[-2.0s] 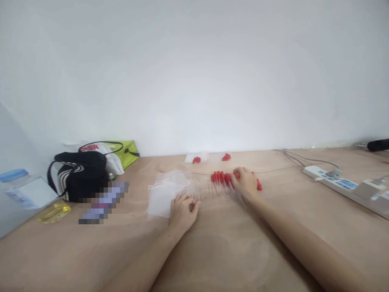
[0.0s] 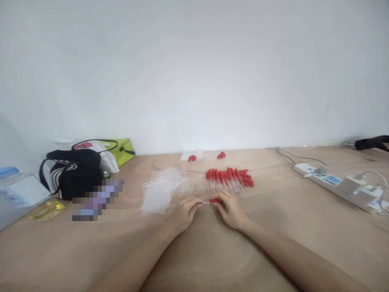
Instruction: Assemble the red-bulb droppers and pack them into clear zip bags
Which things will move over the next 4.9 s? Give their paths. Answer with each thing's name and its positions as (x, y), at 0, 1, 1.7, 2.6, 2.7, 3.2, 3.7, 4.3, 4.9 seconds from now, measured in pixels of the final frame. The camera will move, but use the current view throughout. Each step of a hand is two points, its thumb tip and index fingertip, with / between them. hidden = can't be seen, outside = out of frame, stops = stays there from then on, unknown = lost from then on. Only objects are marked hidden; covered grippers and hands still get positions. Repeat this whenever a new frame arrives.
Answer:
red rubber bulb: (215, 200) (213, 207) (216, 207) (232, 164) hidden hidden hidden hidden hidden
clear dropper tube: (203, 203) (206, 208) (206, 208) (232, 176) hidden hidden hidden hidden hidden
left hand: (199, 204)/(205, 205) (201, 209)/(207, 209) (202, 208)/(203, 212) (199, 205)/(200, 198) (198, 206)/(200, 199) (197, 205)/(198, 199) (196, 205)/(198, 202) (195, 202)/(196, 199) (197, 184)/(194, 184)
right hand: (218, 204)/(212, 203) (213, 208)/(209, 209) (213, 209)/(212, 209) (229, 166)/(227, 161) (227, 168)/(225, 162) (243, 182)/(244, 183) (240, 186)/(238, 188) (241, 180)/(238, 179) (242, 180)/(242, 180)

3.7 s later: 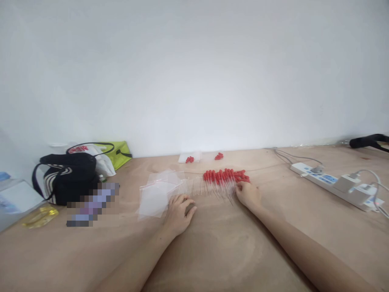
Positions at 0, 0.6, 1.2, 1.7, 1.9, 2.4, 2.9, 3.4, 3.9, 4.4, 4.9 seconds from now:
red rubber bulb: hidden hidden (241, 182) (220, 207) (219, 205) (217, 200) (217, 204) (217, 207) (218, 208) (215, 204) (225, 168)
clear dropper tube: hidden hidden hidden (195, 179) (195, 178) (205, 202) (207, 205) (207, 207) (207, 210) (206, 207) (225, 181)
left hand: (194, 207)/(195, 205) (193, 205)/(194, 201) (195, 186)/(192, 187) (197, 182)/(192, 186) (195, 184)/(193, 187) (199, 204)/(200, 206) (197, 207)/(204, 208) (194, 207)/(204, 208) (200, 209)/(204, 213) (203, 208)/(206, 210) (203, 209)/(205, 205)
right hand: (238, 187)/(236, 189) (239, 181)/(236, 180) (240, 181)/(240, 181) (224, 211)/(225, 210) (220, 206)/(222, 205) (218, 203)/(212, 202) (216, 207)/(212, 205) (215, 209)/(212, 209) (214, 211)/(213, 212) (212, 207)/(209, 205) (222, 172)/(222, 166)

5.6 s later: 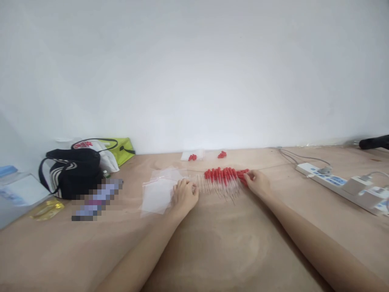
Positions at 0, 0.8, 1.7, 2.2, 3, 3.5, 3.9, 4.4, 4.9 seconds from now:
red rubber bulb: hidden (250, 179) (216, 196) (218, 200) (217, 211) (222, 180) (227, 166) hidden hidden
clear dropper tube: hidden hidden (205, 197) (208, 201) (208, 211) (215, 197) (226, 180) hidden hidden
right hand: (245, 174)/(244, 176) (246, 180)/(246, 182) (219, 199)/(213, 199) (216, 203)/(213, 203) (214, 214)/(214, 215) (220, 183)/(221, 179) (222, 167)/(224, 167) (242, 179)/(242, 181) (247, 182)/(248, 182)

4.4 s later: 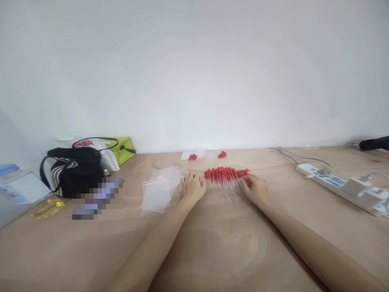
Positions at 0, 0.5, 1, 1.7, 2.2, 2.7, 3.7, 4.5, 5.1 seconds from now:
red rubber bulb: hidden (252, 182) (250, 179) (210, 197) (213, 200) (212, 206) (198, 177) (199, 177) (201, 176)
clear dropper tube: hidden hidden (202, 177) (202, 199) (204, 201) (206, 207) (198, 185) (200, 186) (201, 187)
left hand: (203, 181)/(200, 182) (201, 180)/(199, 181) (200, 182)/(199, 183) (195, 201)/(200, 202) (197, 203)/(204, 204) (197, 207)/(204, 210) (196, 192)/(204, 190) (201, 179)/(202, 180) (198, 181)/(196, 181)
right hand: (242, 179)/(242, 181) (247, 182)/(248, 183) (248, 180)/(249, 180) (213, 198)/(208, 196) (211, 202)/(208, 202) (214, 206)/(209, 209) (243, 181)/(241, 182) (249, 185)/(249, 187) (250, 184)/(248, 182)

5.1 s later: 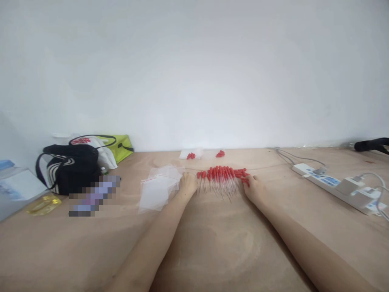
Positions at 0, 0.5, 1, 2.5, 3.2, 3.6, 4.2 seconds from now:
red rubber bulb: (245, 180) (240, 180) (213, 199) (214, 208) (211, 188) (203, 173) hidden
clear dropper tube: hidden (189, 176) (202, 198) (204, 207) (202, 193) hidden hidden
left hand: (195, 180)/(193, 180) (189, 179)/(188, 184) (195, 200)/(199, 203) (198, 208)/(202, 212) (199, 198)/(203, 197) (203, 182)/(207, 182) (207, 188)/(212, 186)
right hand: (246, 184)/(245, 181) (240, 182)/(235, 179) (214, 203)/(212, 202) (210, 211)/(210, 210) (222, 194)/(222, 189) (245, 182)/(244, 182) (241, 185)/(242, 186)

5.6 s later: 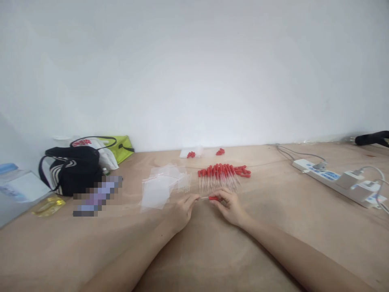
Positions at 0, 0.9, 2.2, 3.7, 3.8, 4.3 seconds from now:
red rubber bulb: (213, 198) (215, 206) (203, 182) hidden hidden hidden
clear dropper tube: (204, 198) (207, 206) (196, 189) hidden hidden hidden
red rubber bulb: hidden hidden hidden (229, 190) (228, 193) (213, 199)
clear dropper tube: hidden hidden hidden (195, 177) (196, 176) (204, 196)
left hand: (194, 203)/(202, 200) (199, 207)/(209, 206) (195, 191)/(198, 195) (192, 180)/(193, 180) (191, 181)/(193, 181) (196, 201)/(204, 198)
right hand: (214, 201)/(211, 200) (215, 208)/(210, 207) (230, 181)/(229, 179) (233, 194)/(226, 190) (232, 195)/(225, 193) (214, 202)/(211, 200)

